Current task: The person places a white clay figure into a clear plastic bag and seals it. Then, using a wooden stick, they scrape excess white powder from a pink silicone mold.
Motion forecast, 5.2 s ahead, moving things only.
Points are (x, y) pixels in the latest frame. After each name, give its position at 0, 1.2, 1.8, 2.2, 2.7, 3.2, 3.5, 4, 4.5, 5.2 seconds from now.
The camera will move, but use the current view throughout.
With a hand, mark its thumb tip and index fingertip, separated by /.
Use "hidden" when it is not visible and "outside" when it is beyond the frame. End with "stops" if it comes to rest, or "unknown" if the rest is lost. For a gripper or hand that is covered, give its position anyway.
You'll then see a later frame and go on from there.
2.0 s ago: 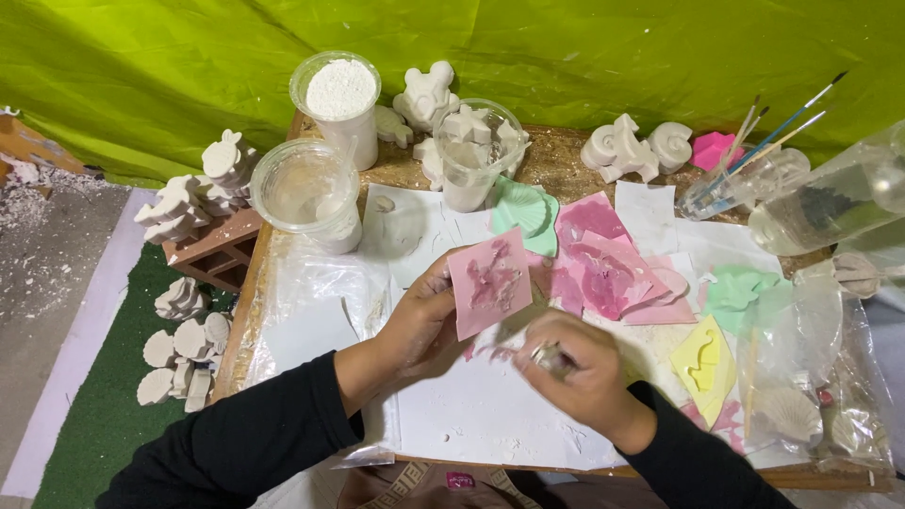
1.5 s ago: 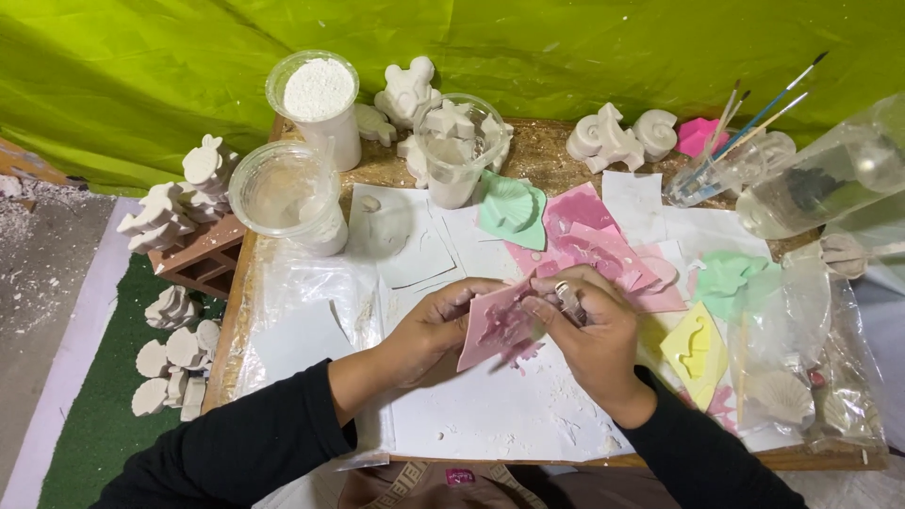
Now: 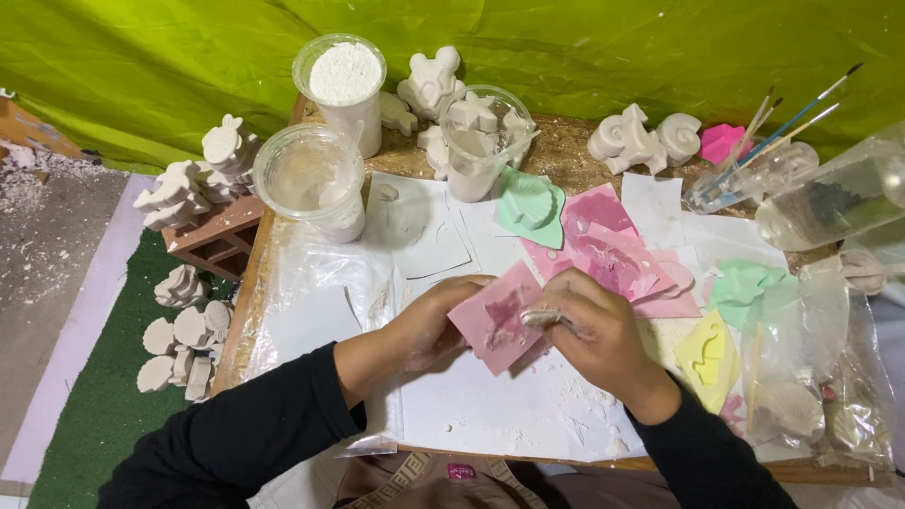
pink square silicone mold: (501, 317) (505, 338) (491, 309) stops
wooden stick: (542, 317) (549, 334) (533, 290) (521, 294) (516, 294) (510, 299) (517, 296) (509, 301) (499, 307) (488, 322)
left hand: (493, 296)/(515, 300) (515, 310)/(522, 323) (500, 285)/(524, 285) (495, 278)/(524, 290) (494, 274)/(529, 291) (495, 272)/(530, 287) (495, 270)/(531, 284) (497, 265)/(535, 278) (497, 263)/(536, 276) (490, 258)/(532, 269)
right hand: (539, 311)/(531, 318) (533, 321)/(540, 329) (549, 295)/(544, 283) (542, 298)/(529, 288) (532, 300)/(520, 290) (529, 303)/(520, 294) (531, 304)/(521, 290) (528, 306)/(514, 294) (523, 310)/(511, 301) (516, 317)/(497, 319)

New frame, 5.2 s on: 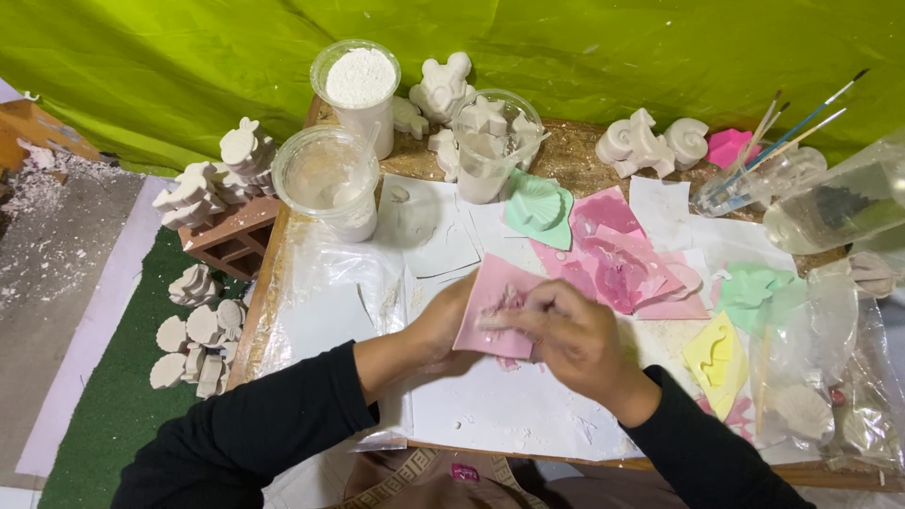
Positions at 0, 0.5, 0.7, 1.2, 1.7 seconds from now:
wooden stick: (498, 321) (522, 291) (512, 305) (536, 284) (541, 280)
left hand: (501, 258)/(541, 270) (497, 256)/(538, 268) (496, 253)/(537, 265) (492, 265)/(535, 276) (482, 266)/(522, 278)
right hand: (525, 316)/(507, 318) (540, 306)/(525, 295) (535, 310)/(519, 302) (554, 291)/(540, 277) (561, 291)/(546, 275)

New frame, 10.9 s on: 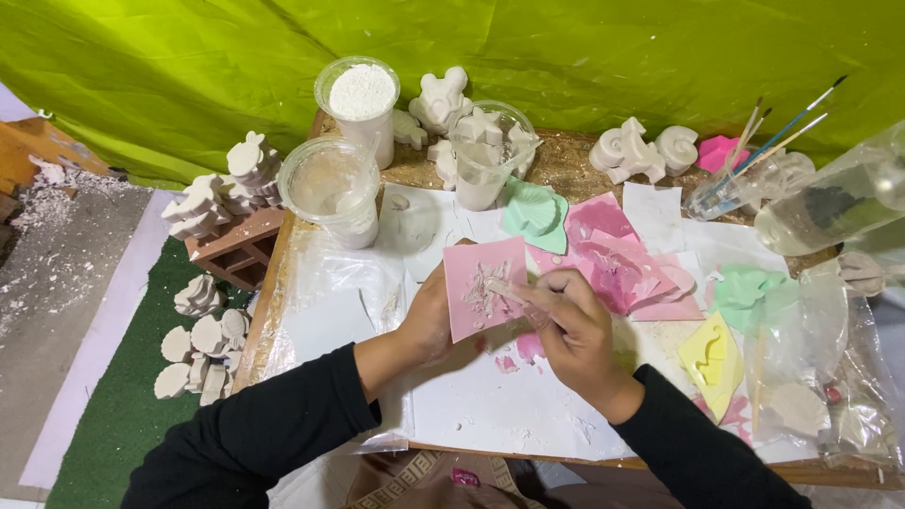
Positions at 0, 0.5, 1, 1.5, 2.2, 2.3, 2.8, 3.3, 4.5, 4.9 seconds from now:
pink square silicone mold: (485, 287) (486, 289) (486, 288) (472, 273) (501, 312) (513, 295) (527, 275) (524, 278) (525, 288) (525, 290)
wooden stick: (506, 290) (503, 299) (523, 284) (526, 309) hidden hidden hidden hidden hidden hidden
white plaster star: (485, 291) (488, 292) (485, 287) (474, 271) (504, 314) (514, 298) (528, 278) (526, 282) (525, 292) (525, 290)
left hand: (476, 257)/(508, 271) (474, 258)/(506, 271) (472, 256)/(500, 269) (460, 251)/(485, 254) (489, 265)/(518, 284) (473, 250)/(512, 276) (494, 269)/(492, 281) (495, 266)/(491, 281) (491, 266)/(490, 284) (487, 260)/(493, 278)
right hand: (532, 306)/(513, 290) (535, 307)/(520, 295) (548, 295)/(531, 285) (532, 314)/(514, 307) (545, 297)/(537, 297) (554, 285)/(549, 285) (573, 273)/(566, 271) (571, 275)/(564, 279) (569, 283)/(568, 292) (570, 283)/(566, 291)

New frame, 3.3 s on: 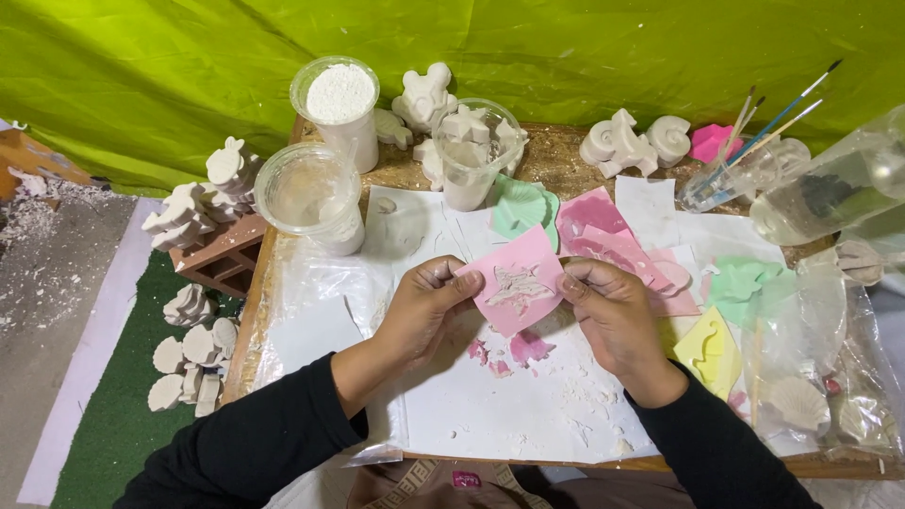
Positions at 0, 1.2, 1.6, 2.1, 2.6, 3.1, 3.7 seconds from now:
pink square silicone mold: (515, 281) (516, 292) (515, 294) (511, 290) (500, 293) (501, 300) (496, 294)
white plaster star: (516, 286) (516, 296) (515, 294) (514, 284) (513, 291) (521, 299) (543, 294)
right hand: (562, 276)/(556, 281) (560, 285)/(560, 294) (562, 284)/(558, 292) (556, 274)/(547, 281) (509, 331)/(520, 267) (516, 321)/(516, 276) (546, 320)/(571, 249)

